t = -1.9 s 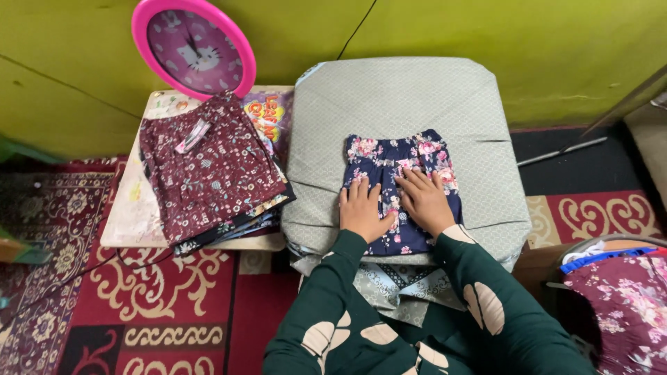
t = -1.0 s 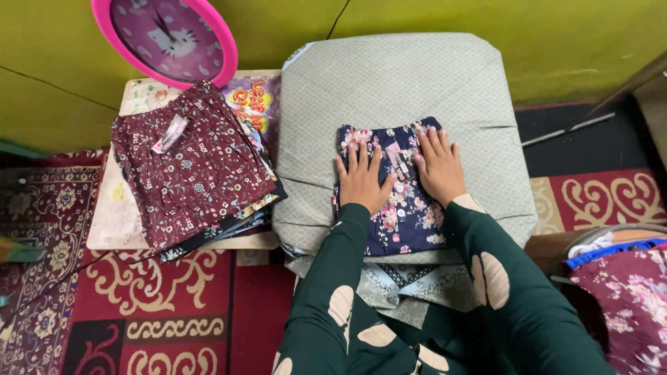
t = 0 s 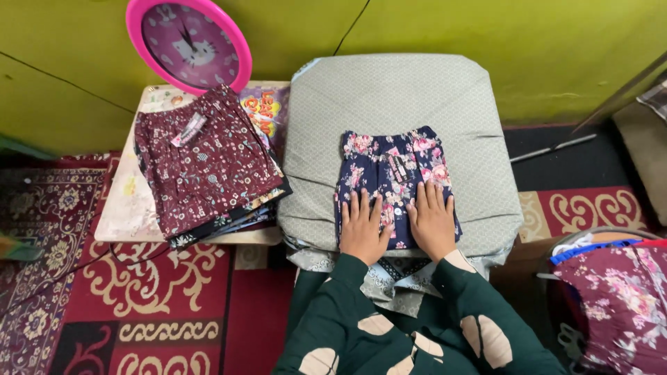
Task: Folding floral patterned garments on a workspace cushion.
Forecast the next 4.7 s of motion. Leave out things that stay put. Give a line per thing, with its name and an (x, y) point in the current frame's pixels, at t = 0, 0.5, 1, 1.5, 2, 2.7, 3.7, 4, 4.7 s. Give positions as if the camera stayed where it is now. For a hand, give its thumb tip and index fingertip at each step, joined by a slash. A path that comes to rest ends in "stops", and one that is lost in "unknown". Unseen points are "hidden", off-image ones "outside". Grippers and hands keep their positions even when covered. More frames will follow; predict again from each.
right hand: (408, 206)/(420, 184) (394, 218)/(404, 211) (399, 214)/(404, 216) (402, 212)/(407, 215) (410, 207)/(414, 210) (406, 207)/(411, 211) (404, 205)/(408, 210) (399, 210)/(407, 213) (399, 214)/(406, 214)

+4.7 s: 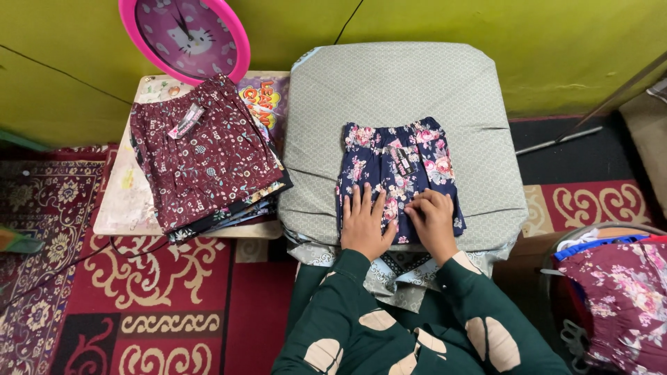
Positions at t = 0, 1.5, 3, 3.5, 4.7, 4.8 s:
navy floral shorts: (398, 181) (398, 181) (396, 182) (398, 183) (207, 153) (207, 152)
left hand: (394, 221)/(384, 190) (391, 223)/(398, 199) (360, 238)/(362, 231) (365, 198)/(347, 173) (199, 176)/(162, 150) (228, 191)/(192, 165)
right hand: (404, 210)/(410, 209) (464, 199)/(465, 201) (421, 245)/(426, 212) (439, 189)/(447, 173) (250, 163)/(238, 132) (254, 192)/(244, 164)

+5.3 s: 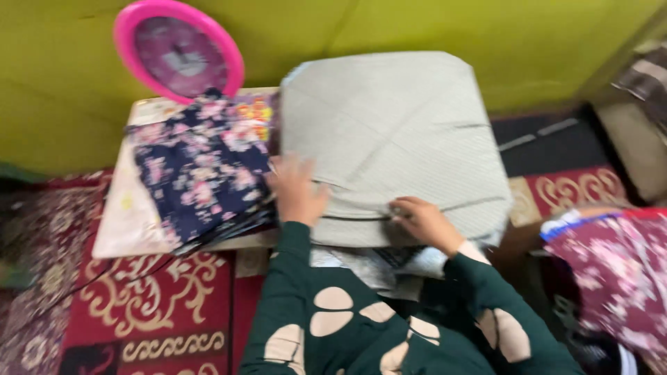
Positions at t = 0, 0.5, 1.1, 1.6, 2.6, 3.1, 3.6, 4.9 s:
maroon shorts with pink flowers: (615, 273) (648, 266) (648, 266) (501, 206) (414, 212) (413, 211) (414, 211) (394, 209)
left hand: (324, 187)/(313, 161) (582, 284)/(608, 280) (578, 276)/(545, 252) (474, 194)/(472, 164) (340, 223)/(326, 206) (342, 223)/(328, 209) (341, 221)/(325, 198) (318, 206)/(320, 205)
right hand: (396, 222)/(392, 206) (627, 289)/(655, 290) (637, 284)/(651, 293) (510, 228)/(512, 228) (538, 217)/(547, 199) (437, 224)/(434, 211) (485, 207)/(482, 199) (462, 202)/(467, 198)

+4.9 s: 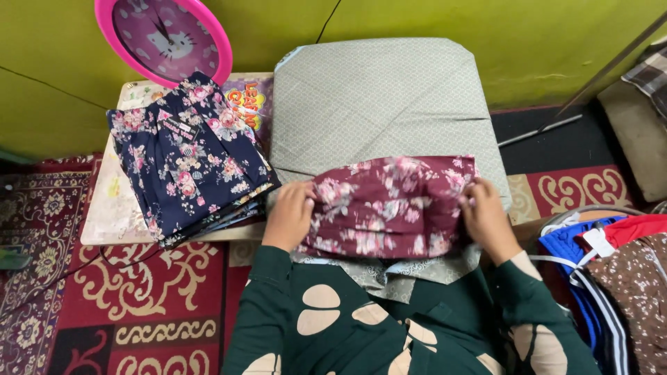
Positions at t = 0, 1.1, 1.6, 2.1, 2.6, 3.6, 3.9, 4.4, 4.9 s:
maroon shorts with pink flowers: (388, 207) (396, 104) (387, 147) (386, 167) (386, 157) (381, 161) (376, 160) (377, 208) (384, 234)
left hand: (311, 201)/(313, 200) (302, 140)/(304, 128) (304, 195)/(303, 193) (352, 183)/(355, 171) (377, 213)/(359, 169) (374, 222)/(358, 178) (388, 232)/(396, 222) (368, 274)/(368, 272) (324, 206)/(322, 190)
right hand: (459, 200)/(465, 196) (467, 132)/(478, 125) (486, 199)/(481, 191) (449, 164)/(440, 155) (378, 194)/(378, 168) (414, 190)/(429, 163) (433, 172)/(436, 150) (449, 225)/(441, 218) (443, 161)/(451, 141)

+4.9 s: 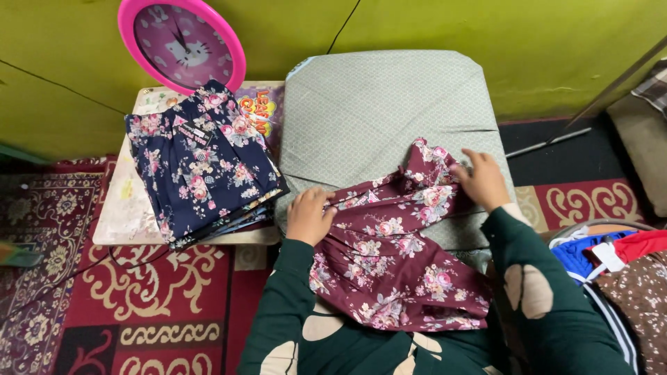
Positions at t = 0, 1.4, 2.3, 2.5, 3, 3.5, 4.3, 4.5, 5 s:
maroon shorts with pink flowers: (393, 242) (397, 246) (398, 248) (398, 248) (392, 226) stops
left hand: (334, 213)/(332, 197) (326, 261)/(323, 232) (320, 253)/(324, 234) (324, 242)/(323, 238) (302, 171)/(300, 164) (341, 209)/(326, 183) (373, 207)/(354, 173) stops
right hand: (453, 170)/(461, 150) (510, 209)/(515, 202) (507, 223)/(502, 210) (508, 222)/(503, 210) (544, 144)/(544, 126) (457, 192)/(461, 177) (427, 177)/(443, 150) (384, 194)/(396, 156) (428, 145)/(430, 133)

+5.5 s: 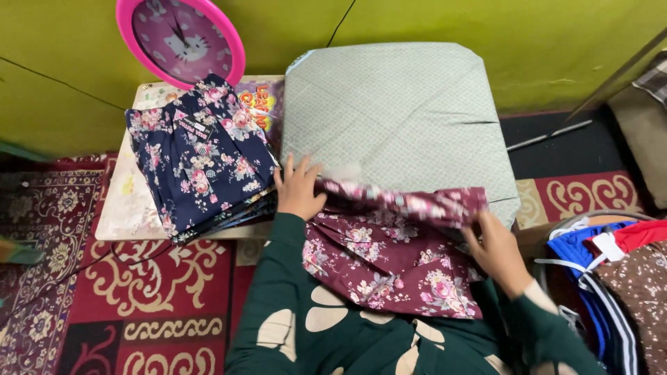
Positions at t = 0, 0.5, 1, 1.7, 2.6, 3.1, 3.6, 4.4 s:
maroon shorts with pink flowers: (390, 246) (392, 253) (405, 88) (394, 161) (391, 164) (394, 165) (384, 165) (398, 229)
left hand: (321, 196)/(319, 169) (314, 228)/(314, 213) (295, 135)/(305, 123) (322, 233)/(320, 227) (384, 212)/(373, 182) (397, 196)/(378, 185) (400, 231)/(410, 225) (385, 311)/(392, 315)
right hand: (464, 231)/(473, 226) (455, 263)/(452, 243) (505, 95)/(504, 82) (507, 244)/(502, 231) (413, 203)/(428, 171) (440, 179)/(451, 156) (454, 173)/(454, 163) (476, 205)/(476, 201)

